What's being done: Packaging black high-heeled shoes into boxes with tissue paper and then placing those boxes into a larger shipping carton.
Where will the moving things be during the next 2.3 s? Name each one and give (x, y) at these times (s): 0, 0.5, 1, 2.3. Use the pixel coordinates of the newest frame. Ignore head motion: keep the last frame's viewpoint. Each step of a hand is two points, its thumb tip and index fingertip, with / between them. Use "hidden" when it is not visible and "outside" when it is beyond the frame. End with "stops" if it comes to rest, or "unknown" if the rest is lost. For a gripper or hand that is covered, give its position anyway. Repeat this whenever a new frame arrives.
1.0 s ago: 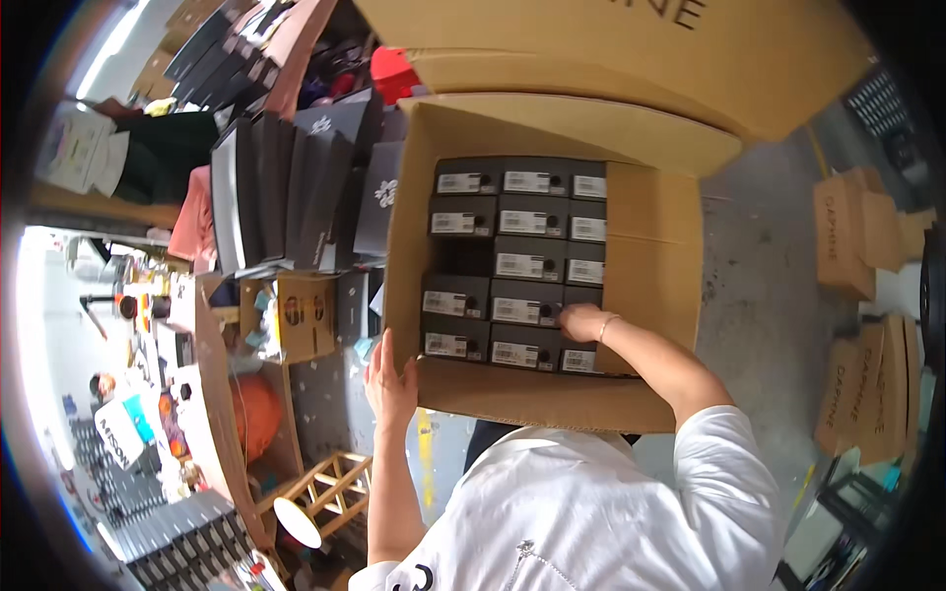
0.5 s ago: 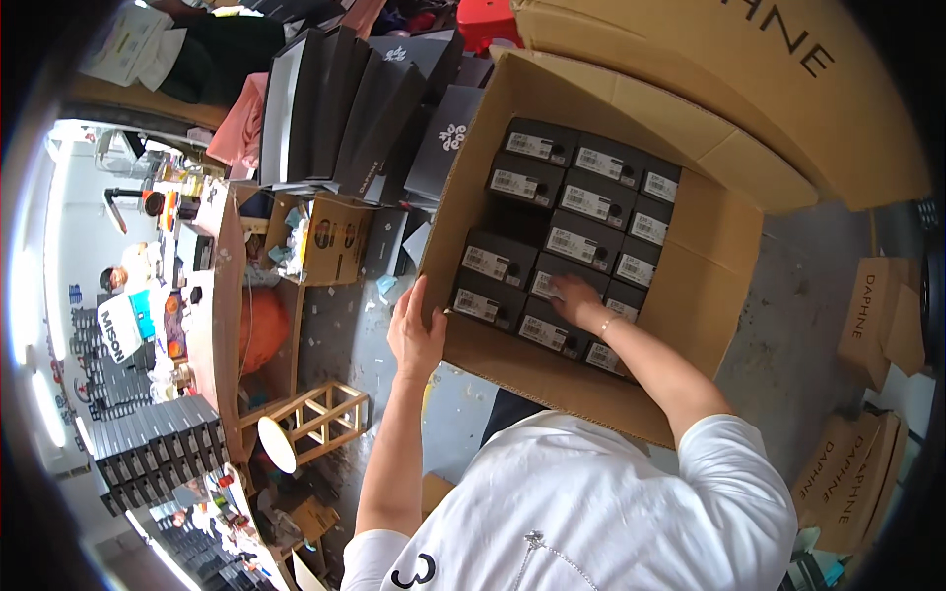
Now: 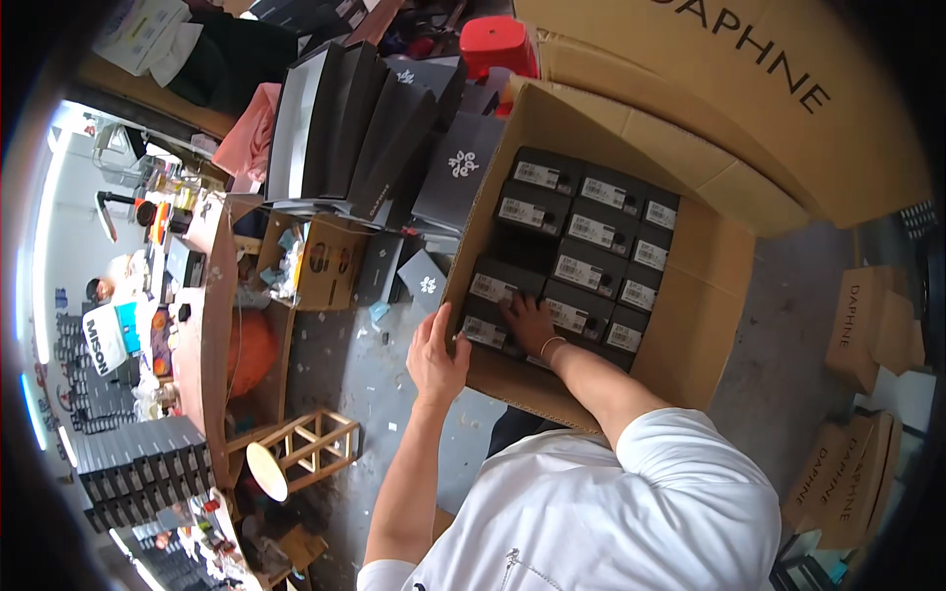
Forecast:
left hand: (460, 336)/(447, 305) (471, 337)/(457, 307) (463, 327)/(441, 300) (283, 468)/(291, 433)
right hand: (516, 324)/(502, 304) (510, 321)/(495, 297) (520, 330)/(495, 288) (213, 443)/(213, 471)

